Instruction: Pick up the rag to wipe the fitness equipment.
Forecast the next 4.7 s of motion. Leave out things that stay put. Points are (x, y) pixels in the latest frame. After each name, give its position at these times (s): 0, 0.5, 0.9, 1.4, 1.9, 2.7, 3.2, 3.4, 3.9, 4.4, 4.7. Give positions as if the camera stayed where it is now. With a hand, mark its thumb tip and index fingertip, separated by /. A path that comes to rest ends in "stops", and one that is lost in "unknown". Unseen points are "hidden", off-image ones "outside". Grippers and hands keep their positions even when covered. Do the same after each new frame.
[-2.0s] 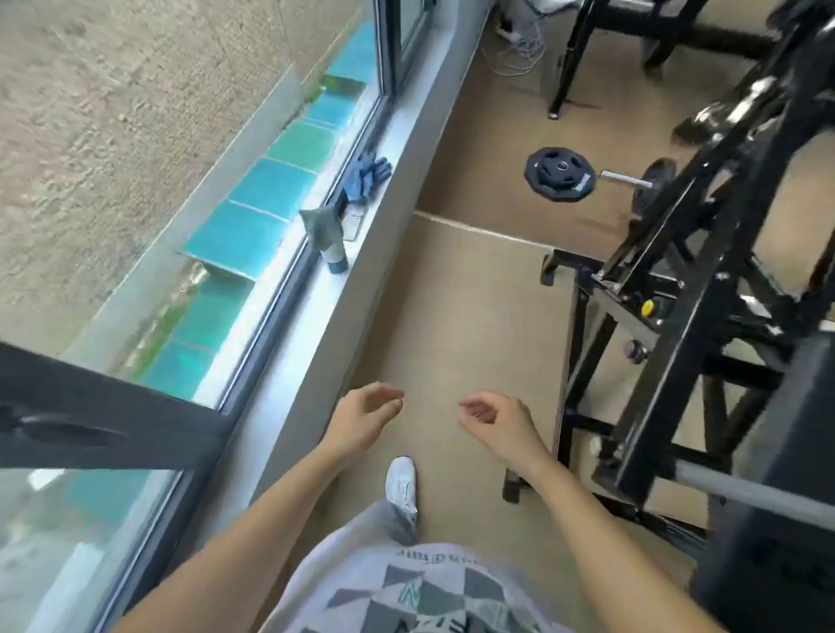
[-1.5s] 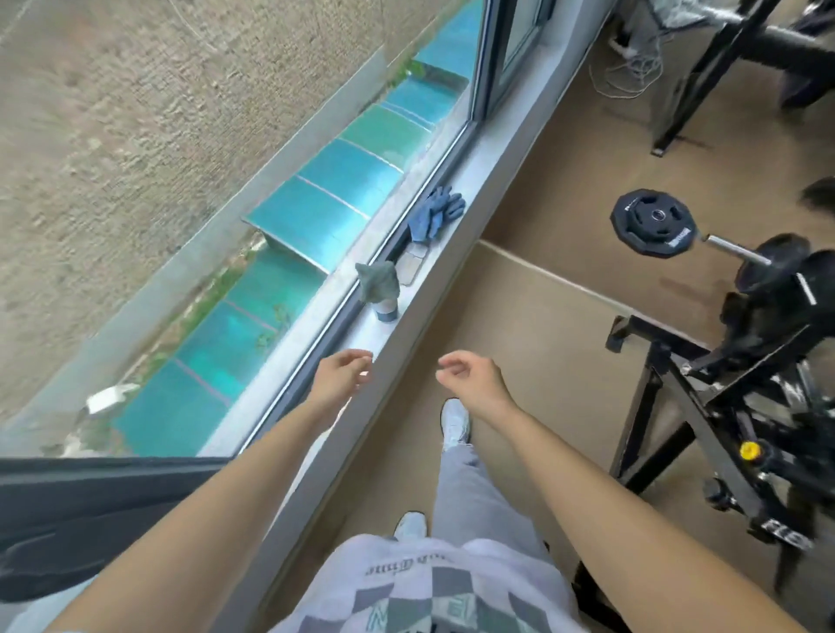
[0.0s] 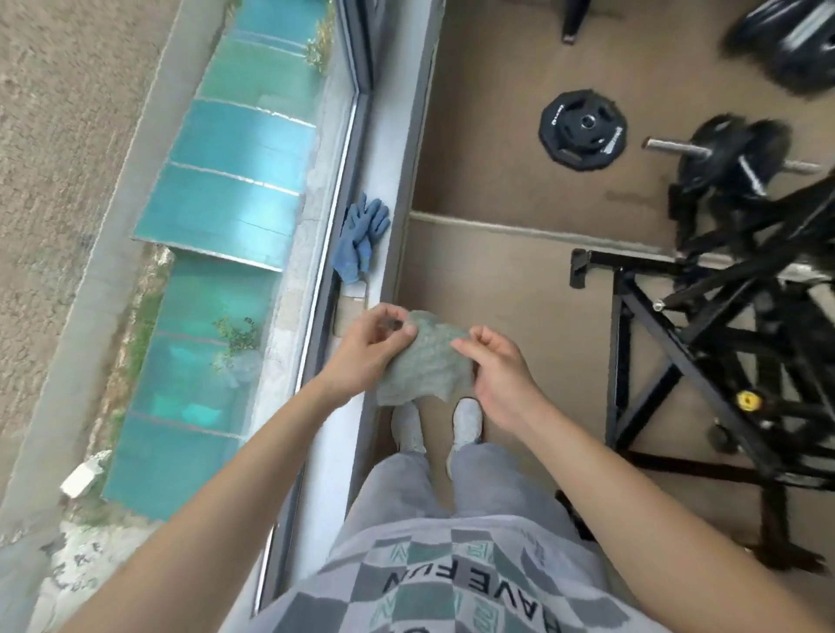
green cleaning rag: (425, 359) (747, 403) outside outside outside outside outside outside outside outside outside
left hand: (416, 327)/(412, 328) (745, 446)/(758, 397) outside outside outside outside outside outside outside outside outside
right hand: (448, 347)/(469, 351) (770, 419)/(788, 389) outside outside outside outside outside outside outside outside outside

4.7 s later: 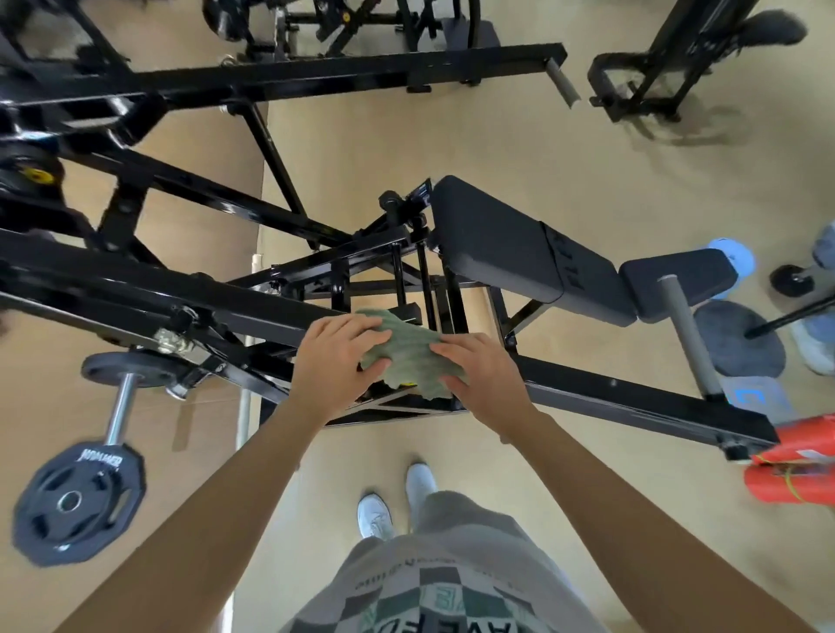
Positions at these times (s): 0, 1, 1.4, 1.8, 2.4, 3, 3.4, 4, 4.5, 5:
green cleaning rag: (410, 352) (189, 297) (92, 272) outside outside (106, 278) (204, 308) (316, 335) (350, 339) (378, 344)
left hand: (385, 361)/(383, 336) (159, 299)/(160, 273) (62, 289)/(55, 263) outside outside (85, 296)/(87, 267) (176, 308)/(186, 285) (297, 341)/(296, 309) (325, 322)/(354, 308) (372, 334)/(403, 321)
right hand: (445, 374)/(436, 345) (226, 318)/(220, 294) (131, 296)/(122, 272) (38, 275)/(18, 245) (17, 274)/(15, 239) (134, 307)/(135, 274) (234, 329)/(246, 299) (345, 358)/(355, 324) (350, 349)/(347, 356) (385, 336)/(390, 349)

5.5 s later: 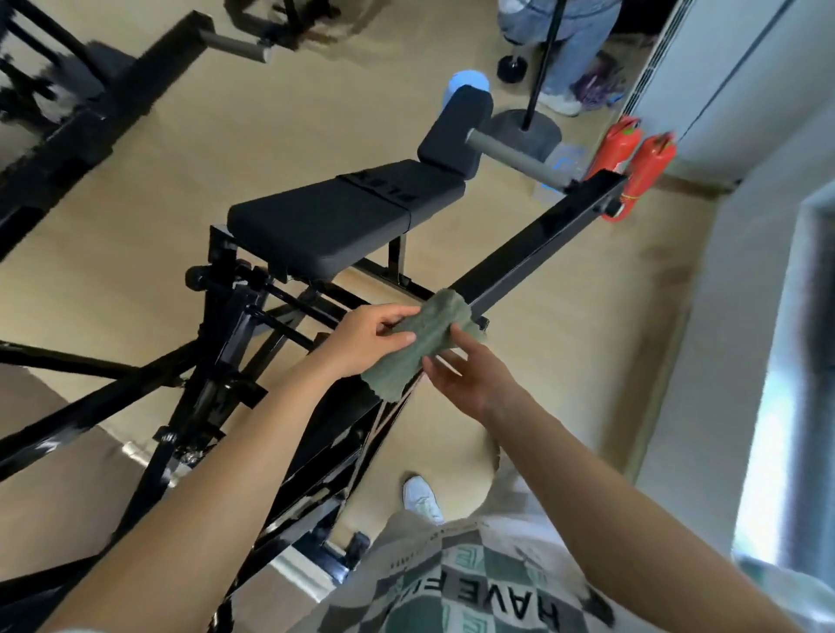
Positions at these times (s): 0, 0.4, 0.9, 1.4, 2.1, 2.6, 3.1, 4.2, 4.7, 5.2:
green cleaning rag: (421, 342) (492, 286) (559, 229) (574, 218) (533, 252) (480, 291) (408, 349) (225, 499) (97, 602) outside
left hand: (412, 336)/(420, 306) (490, 280)/(488, 254) (559, 228)/(550, 208) (576, 212)/(575, 195) (524, 256)/(522, 231) (468, 297)/(468, 271) (390, 358)/(395, 324) (174, 539)/(172, 490) outside/(36, 616) outside
right hand: (444, 327)/(438, 338) (512, 270)/(503, 283) (577, 215)/(573, 231) (593, 209)/(586, 218) (552, 234)/(531, 249) (504, 274)/(483, 289) (422, 343)/(407, 350) (213, 502)/(238, 496) (151, 588)/(174, 551) outside

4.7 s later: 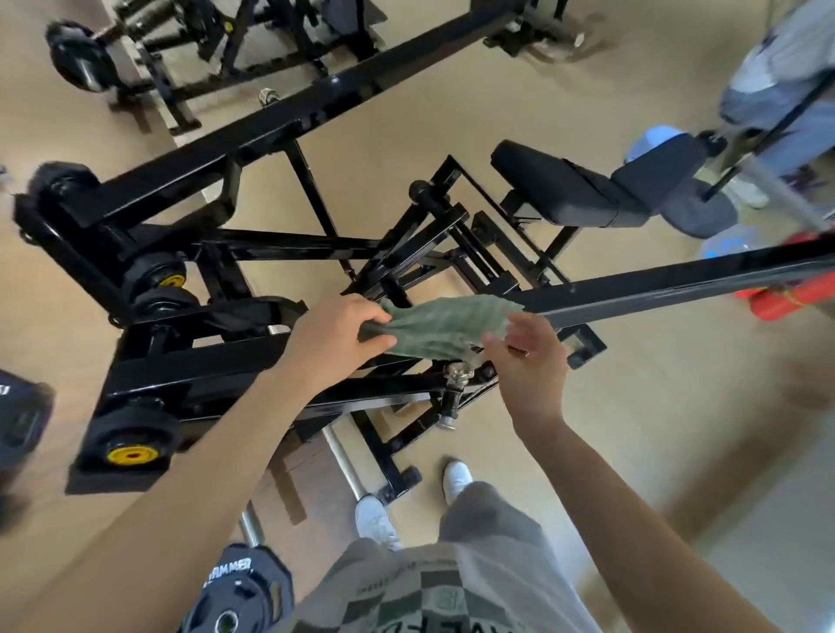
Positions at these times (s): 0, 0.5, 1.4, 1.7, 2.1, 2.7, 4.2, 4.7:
green cleaning rag: (441, 326) (381, 337) (137, 376) (119, 380) (146, 377) (132, 288) (271, 306) (288, 273)
left hand: (394, 337)/(386, 320) (358, 363)/(344, 342) (69, 423)/(79, 421) (80, 412)/(95, 382) (99, 401)/(106, 396) (77, 308)/(107, 294) (254, 298)/(260, 292) (227, 304)/(229, 286)
right hand: (488, 332)/(506, 318) (379, 346)/(362, 314) (163, 383)/(130, 369) (144, 386)/(119, 363) (204, 384)/(180, 369) (187, 272)/(170, 270) (301, 307)/(276, 285) (295, 256)/(278, 235)

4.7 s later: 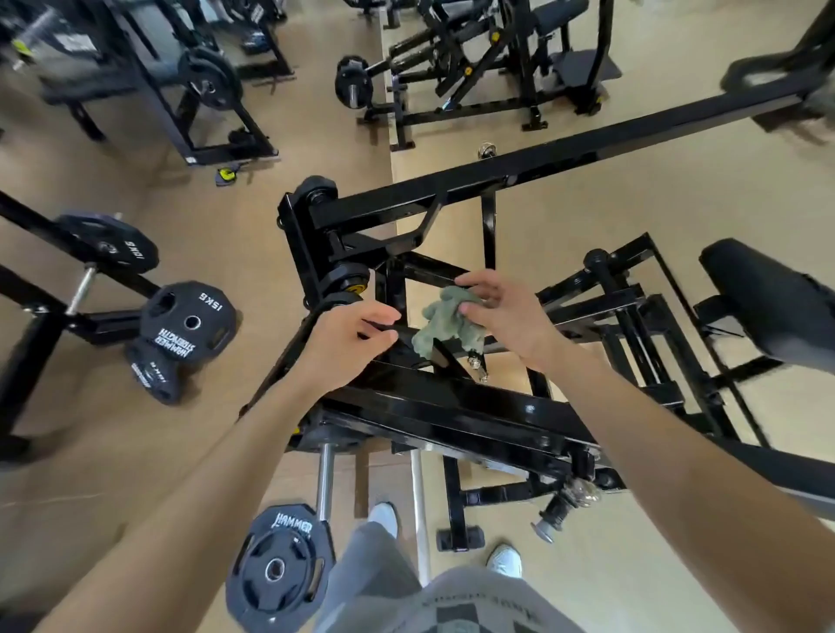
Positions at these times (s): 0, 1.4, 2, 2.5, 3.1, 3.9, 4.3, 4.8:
green cleaning rag: (450, 322) (440, 338) (424, 330) (417, 320) (411, 333) (410, 333) (372, 313) (273, 317)
left hand: (393, 333)/(399, 317) (367, 365)/(334, 311) (368, 366)/(335, 312) (366, 356)/(325, 309) (355, 357)/(321, 327) (354, 359)/(323, 329) (297, 331)/(300, 316) (254, 323)/(253, 304)
right hand: (462, 310)/(455, 286) (439, 338)/(425, 330) (421, 343)/(411, 329) (412, 333)/(397, 311) (421, 352)/(412, 346) (419, 346)/(405, 339) (372, 318)/(363, 301) (281, 310)/(284, 306)

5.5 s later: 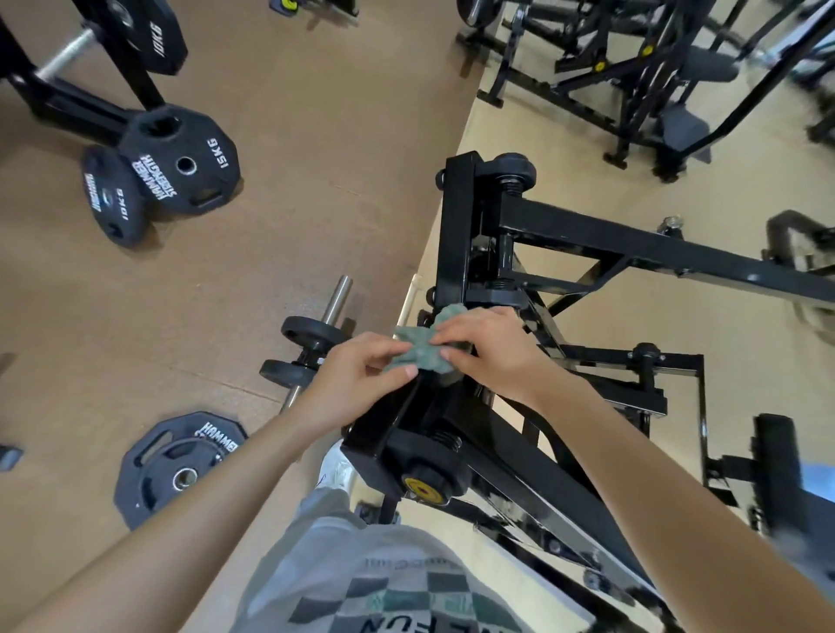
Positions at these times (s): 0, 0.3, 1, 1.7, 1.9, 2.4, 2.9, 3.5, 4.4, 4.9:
green cleaning rag: (428, 345) (433, 329) (363, 451) (361, 447) (345, 433) (335, 358) (377, 372) (397, 336) (384, 352) (384, 350)
left hand: (411, 369)/(412, 348) (418, 327)/(421, 338) (367, 471)/(359, 475) (351, 451)/(344, 433) (340, 429)/(334, 410) (343, 349)/(344, 328) (392, 333)/(399, 358) (399, 276)/(415, 330) (389, 317)/(408, 354) (387, 334)/(403, 349)
right hand: (442, 347)/(429, 336) (444, 328)/(433, 330) (381, 457)/(373, 450) (381, 452)/(374, 419) (383, 448)/(372, 433) (372, 418)/(411, 376) (370, 427)/(403, 398) (358, 434)/(408, 395) (359, 451)/(404, 400) (356, 453)/(403, 398)

